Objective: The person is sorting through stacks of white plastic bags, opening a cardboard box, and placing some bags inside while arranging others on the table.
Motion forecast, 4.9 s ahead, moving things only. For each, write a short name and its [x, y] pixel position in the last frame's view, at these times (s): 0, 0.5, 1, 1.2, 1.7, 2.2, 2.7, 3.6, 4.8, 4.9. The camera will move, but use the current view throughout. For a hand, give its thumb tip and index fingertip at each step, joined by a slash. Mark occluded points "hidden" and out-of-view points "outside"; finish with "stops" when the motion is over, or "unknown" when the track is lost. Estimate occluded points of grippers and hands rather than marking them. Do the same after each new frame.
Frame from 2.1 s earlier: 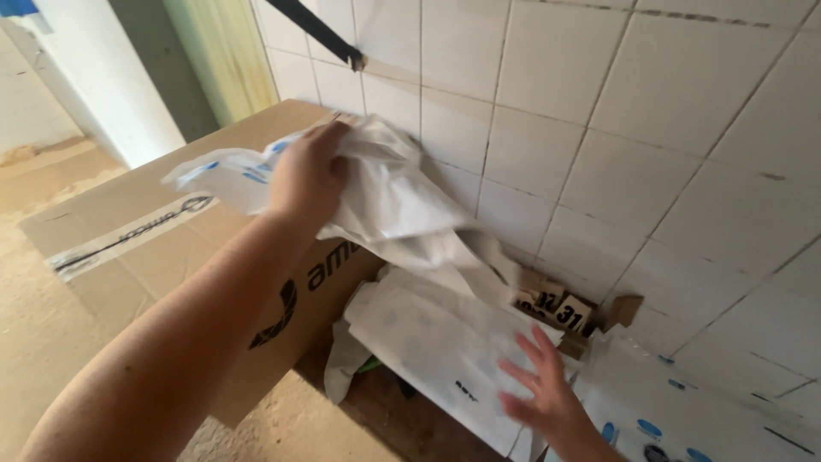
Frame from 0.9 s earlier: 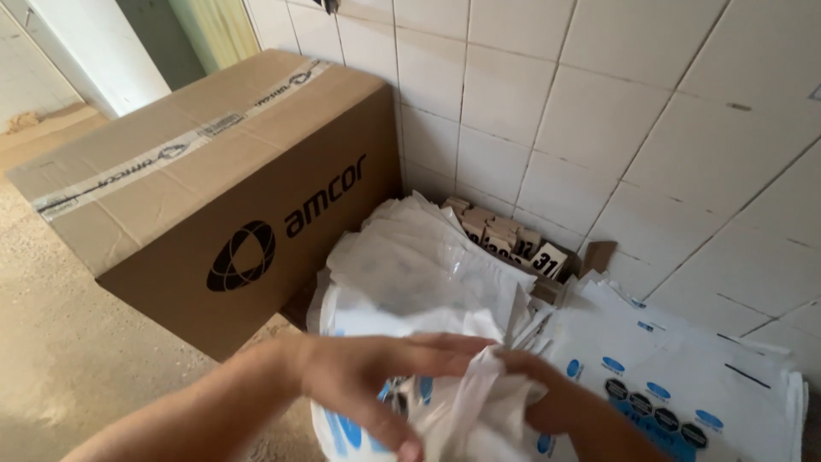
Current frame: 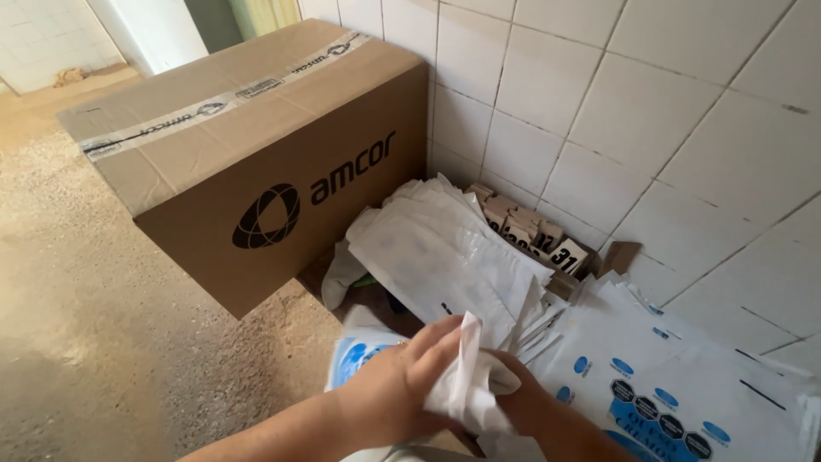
white plastic bag with blue print: [430, 379] [440, 295] [424, 203] [408, 218] [406, 251] stops
Amcor cardboard box: [257, 160] [257, 160] [257, 160] [257, 160] [231, 145] [196, 133] [194, 139] [187, 135] [272, 170] [285, 170]
left hand: [457, 428]/[468, 318] [442, 296]/[421, 229] [243, 199]/[240, 165] [150, 190]/[135, 151] [153, 144]/[144, 145] [92, 104]/[64, 82] [92, 117]/[73, 111] [160, 273]/[123, 251] [171, 259]/[146, 193] [137, 240]/[135, 185]
right hand: [457, 369]/[453, 311] [419, 365]/[467, 290] [449, 194]/[456, 188] [440, 197]/[482, 179] [287, 142]/[289, 120] [191, 85]/[182, 33] [108, 47]/[155, 43] [8, 121]/[68, 96] [294, 212]/[295, 147] [294, 209]/[295, 146]

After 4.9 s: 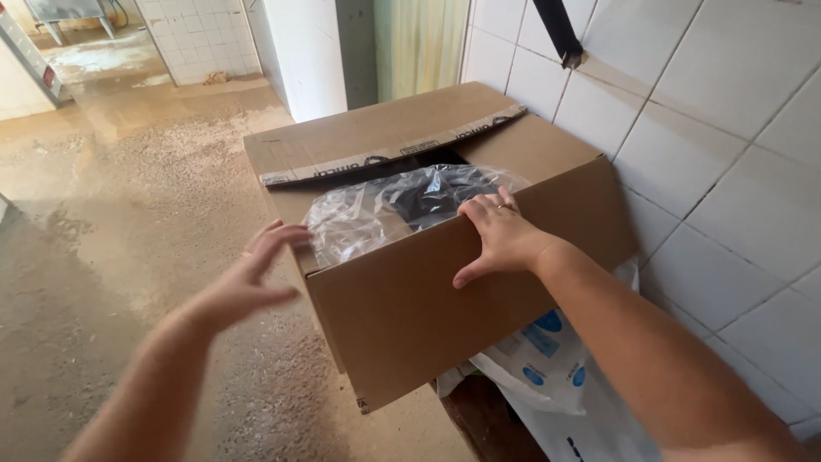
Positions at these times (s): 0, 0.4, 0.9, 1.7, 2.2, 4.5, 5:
Amcor cardboard box: [436, 237] [425, 221] [411, 195] [405, 198] [410, 193] [397, 195] [397, 195]
small bunch of Queso Cremoso bags: hidden hidden hidden hidden hidden [370, 245] [367, 222]
left hand: [302, 294]/[312, 235] [333, 208]/[316, 187] [315, 125]/[290, 130] [330, 89]/[341, 95] [283, 300]/[268, 253] unknown
right hand: [451, 291]/[460, 220] [447, 292]/[463, 223] [441, 289]/[465, 223] [442, 282]/[465, 215] [437, 279]/[462, 213] [387, 240]/[368, 207] [386, 191]/[380, 188]

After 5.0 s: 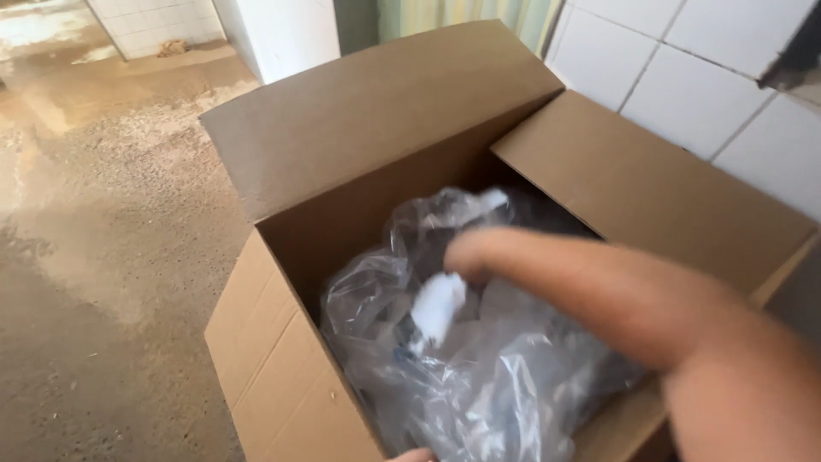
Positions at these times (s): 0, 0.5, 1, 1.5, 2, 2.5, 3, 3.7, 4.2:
clear plastic liner bag: [462, 346] [432, 333] outside outside hidden hidden hidden hidden hidden
small bunch of Queso Cremoso bags: [439, 308] [543, 224] outside hidden outside outside outside outside outside
right hand: [464, 263]/[449, 254] [709, 190]/[685, 143] unknown

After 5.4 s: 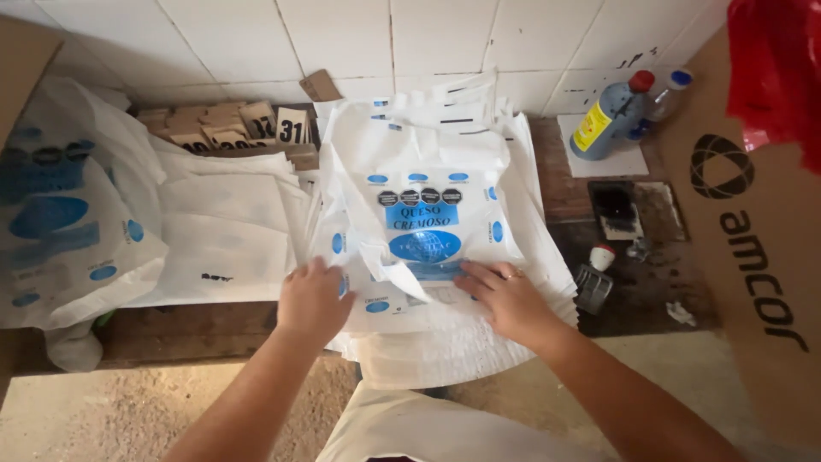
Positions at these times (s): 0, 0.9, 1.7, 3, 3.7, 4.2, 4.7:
small bunch of Queso Cremoso bags: [417, 218] [417, 217] [422, 229] [423, 236] [422, 240] [434, 245] [430, 247]
left hand: [353, 297]/[339, 278] [384, 304]/[378, 305] [390, 290]/[344, 246] [441, 365]/[428, 287] [389, 259]/[382, 247] [436, 326]/[448, 294] [432, 343]/[442, 317]
right hand: [489, 317]/[459, 283] [492, 323]/[471, 289] [508, 297]/[518, 270] [507, 262]/[499, 266] [452, 309]/[443, 293] [475, 342]/[456, 326] [493, 373]/[495, 338]

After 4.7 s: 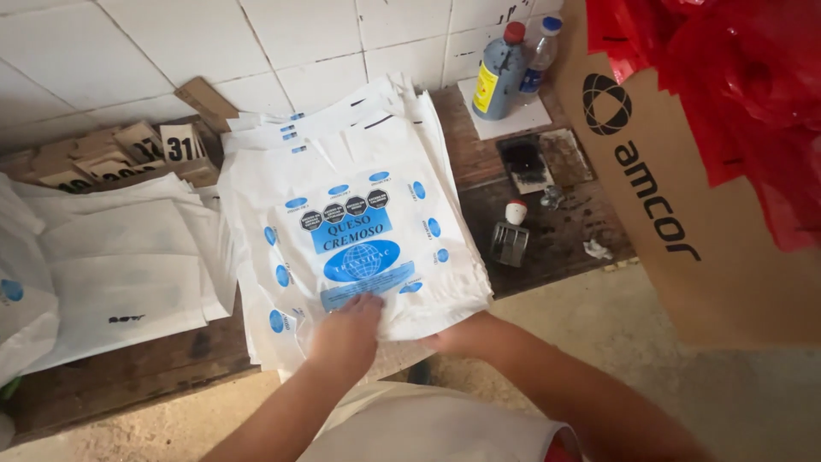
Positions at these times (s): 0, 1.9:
small bunch of Queso Cremoso bags: [349, 237] [250, 225]
left hand: [372, 332]/[377, 303] outside
right hand: [422, 348]/[422, 313] [266, 289]/[238, 265]

